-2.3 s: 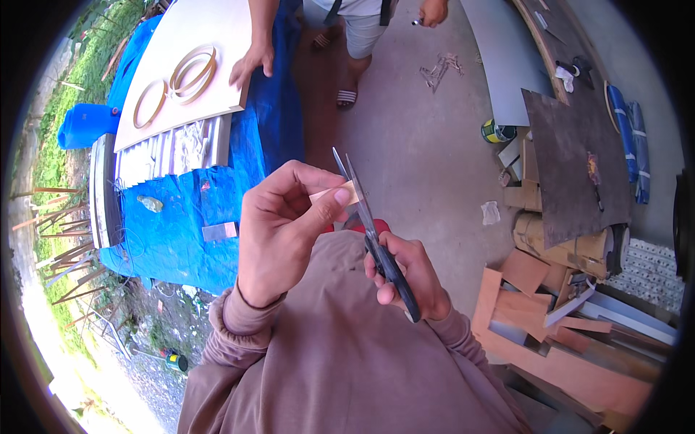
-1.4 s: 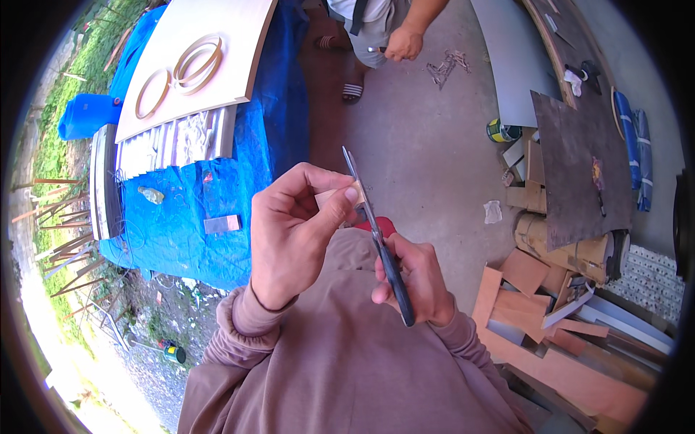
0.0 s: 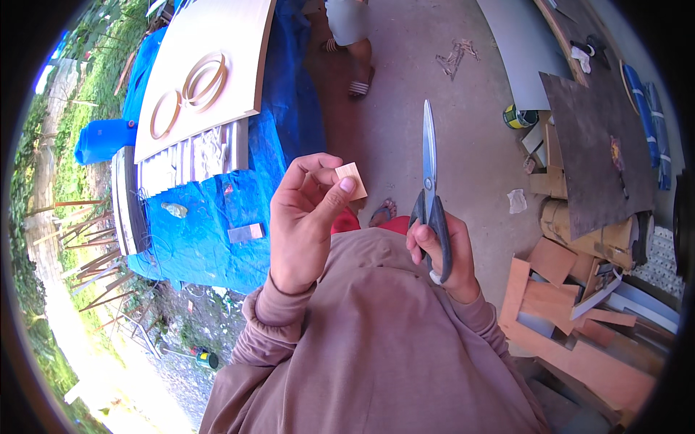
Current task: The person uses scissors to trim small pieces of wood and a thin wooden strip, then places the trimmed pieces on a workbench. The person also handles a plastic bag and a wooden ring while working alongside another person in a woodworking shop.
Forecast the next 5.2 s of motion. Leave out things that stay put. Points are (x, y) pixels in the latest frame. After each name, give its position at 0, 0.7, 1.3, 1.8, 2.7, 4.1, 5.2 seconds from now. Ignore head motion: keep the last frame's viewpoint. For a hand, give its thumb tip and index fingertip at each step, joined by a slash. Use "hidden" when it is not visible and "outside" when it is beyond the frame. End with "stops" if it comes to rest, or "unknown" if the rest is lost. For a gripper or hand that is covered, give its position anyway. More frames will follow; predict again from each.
black-handled scissors: (429, 190) (400, 220) (386, 226) (308, 206) (271, 265) (228, 260) (228, 260)
small piece of wood veneer strip: (351, 180) (365, 173) (344, 192) hidden hidden (288, 224) hidden
left hand: (349, 180)/(343, 161) (355, 180)/(346, 172) (342, 195)/(345, 191) (272, 253)/(274, 251) (264, 262)/(263, 272) (287, 226)/(282, 213) (535, 151)/(530, 152)
right hand: (415, 225)/(415, 233) (388, 261)/(403, 253) (378, 269)/(406, 251) (334, 220)/(351, 201) (282, 244)/(281, 235) (292, 217)/(291, 203) (541, 163)/(544, 162)

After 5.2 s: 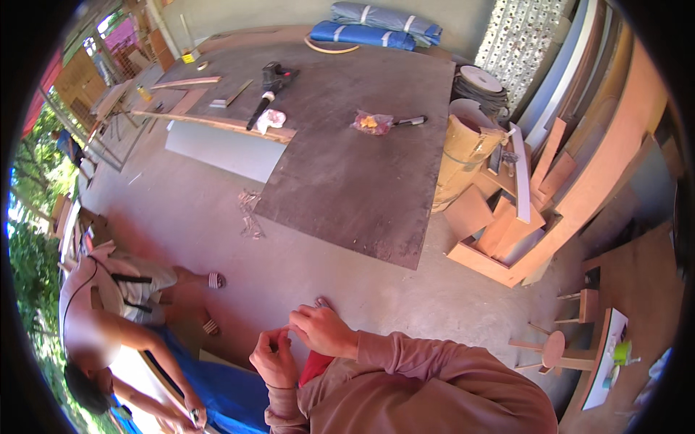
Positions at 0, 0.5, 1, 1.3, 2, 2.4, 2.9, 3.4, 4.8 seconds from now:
small piece of wood veneer strip: hidden (274, 257) (329, 149) (346, 129) (312, 142) (259, 232) (303, 427) outside (208, 414)
left hand: (283, 331)/(284, 333) (270, 257)/(271, 257) (324, 146)/(325, 147) (345, 129)/(343, 130) (311, 142)/(309, 143) (257, 240)/(256, 243) (309, 430)/(308, 430) outside (210, 425)/(204, 426)
right hand: (296, 327)/(297, 324) (355, 184)/(357, 182) (378, 138)/(382, 135) (372, 137)/(377, 134) (391, 132)/(395, 130) (390, 111)/(397, 102) (294, 350)/(291, 339) (261, 410)/(257, 410) (210, 413)/(208, 413)

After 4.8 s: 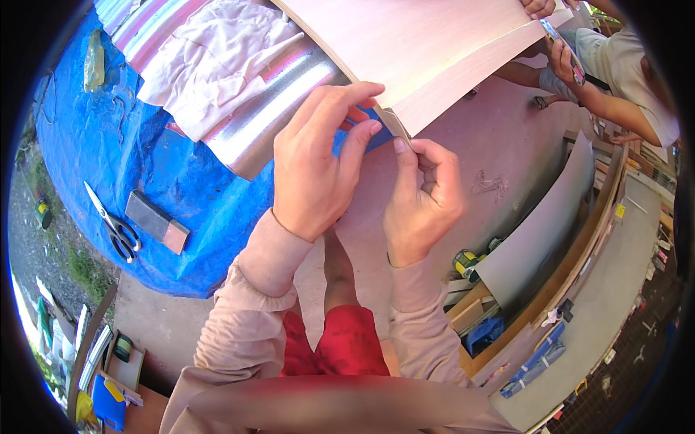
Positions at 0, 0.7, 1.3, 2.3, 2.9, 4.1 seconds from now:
small piece of wood veneer strip: (399, 128) (436, 155) (399, 126) stops
left hand: (371, 126)/(373, 98) (401, 141)/(398, 136) (386, 139)/(366, 114) (397, 120)/(379, 104) (401, 116)/(380, 104) (399, 112)/(380, 103)
right hand: (401, 144)/(409, 144) (428, 170)/(442, 171) (399, 142)/(418, 144) (401, 136)/(416, 132) stops

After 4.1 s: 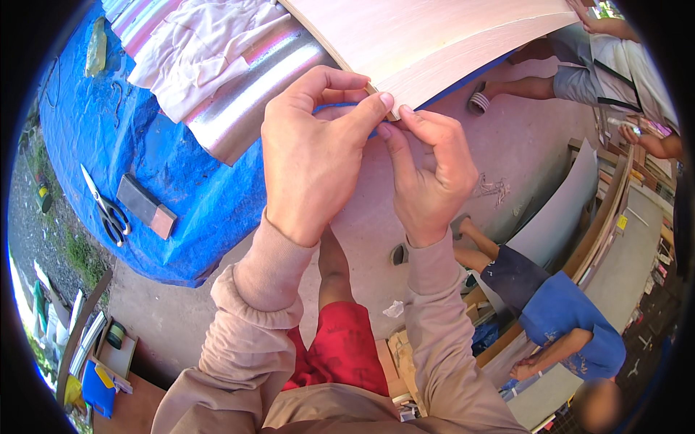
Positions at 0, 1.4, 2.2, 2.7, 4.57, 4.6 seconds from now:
black-handled scissors: (103, 205) (103, 205) (103, 205) (103, 205) (402, 316) (412, 315)
left hand: (383, 95)/(365, 87) (378, 102)/(358, 101) (380, 105)/(368, 105) (381, 110)/(379, 106) (214, 244)/(215, 245) (246, 217)/(246, 217)
right hand: (387, 124)/(402, 114) (381, 125)/(395, 122) (384, 123)/(390, 120) (398, 129)/(408, 118) (402, 333)/(419, 322) (411, 333)/(427, 324)

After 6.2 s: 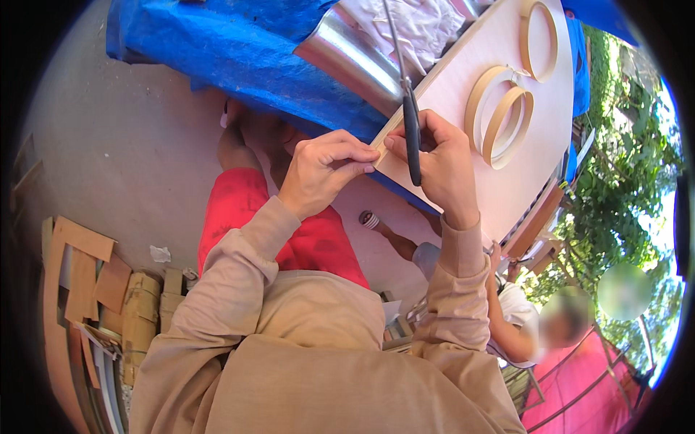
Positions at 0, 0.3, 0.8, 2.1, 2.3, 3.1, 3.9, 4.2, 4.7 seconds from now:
black-handled scissors: (407, 89) (416, 87) (429, 87) (446, 169) (459, 209) (471, 195) (468, 189) (466, 195) (451, 196)
small piece of wood veneer strip: (379, 152) (382, 146) stops
left hand: (367, 166)/(373, 152) (369, 162)/(376, 154) (365, 154)/(376, 150) (374, 163)/(378, 147) (374, 161)/(380, 147) (379, 161)/(385, 147) (378, 160)/(385, 143) (379, 160)/(384, 143) (380, 155)/(379, 141)
right hand: (389, 142)/(401, 139) (390, 139)/(401, 134) (393, 136)/(406, 134) (436, 219)/(452, 225) (454, 256)/(477, 262) (477, 238)/(512, 255) (474, 235)/(509, 245) (471, 237)/(495, 254) (445, 237)/(464, 249)

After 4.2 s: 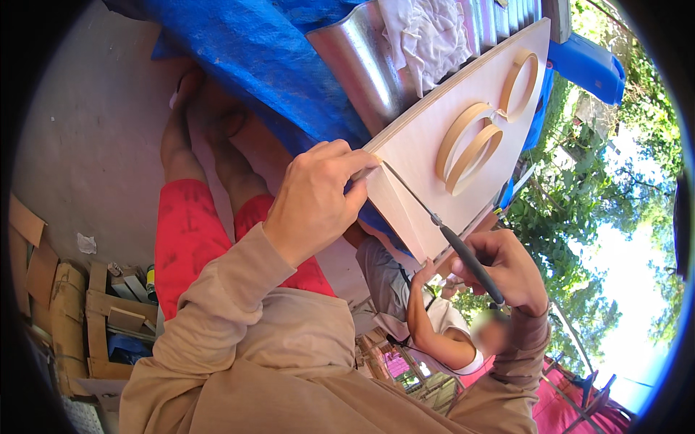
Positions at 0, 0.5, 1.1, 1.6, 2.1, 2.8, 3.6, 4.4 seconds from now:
black-handled scissors: (438, 221) (421, 220) (400, 182) (402, 177) (396, 181) (395, 182) (437, 356) outside
small piece of wood veneer strip: (377, 158) (370, 160) (360, 161) (355, 162) (353, 160) (353, 159) (542, 373) outside
left hand: (362, 176)/(370, 159) (363, 171)/(364, 156) (355, 170)/(356, 161) (352, 168)/(348, 162) (353, 166)/(348, 161) (349, 157)/(345, 155) (554, 376)/(548, 367) outside
right hand: (446, 262)/(462, 278) (414, 260)/(428, 272) (381, 216)/(389, 229) (378, 212)/(383, 217) (376, 218)/(381, 221) (374, 222)/(381, 221) (402, 422)/(427, 369) outside

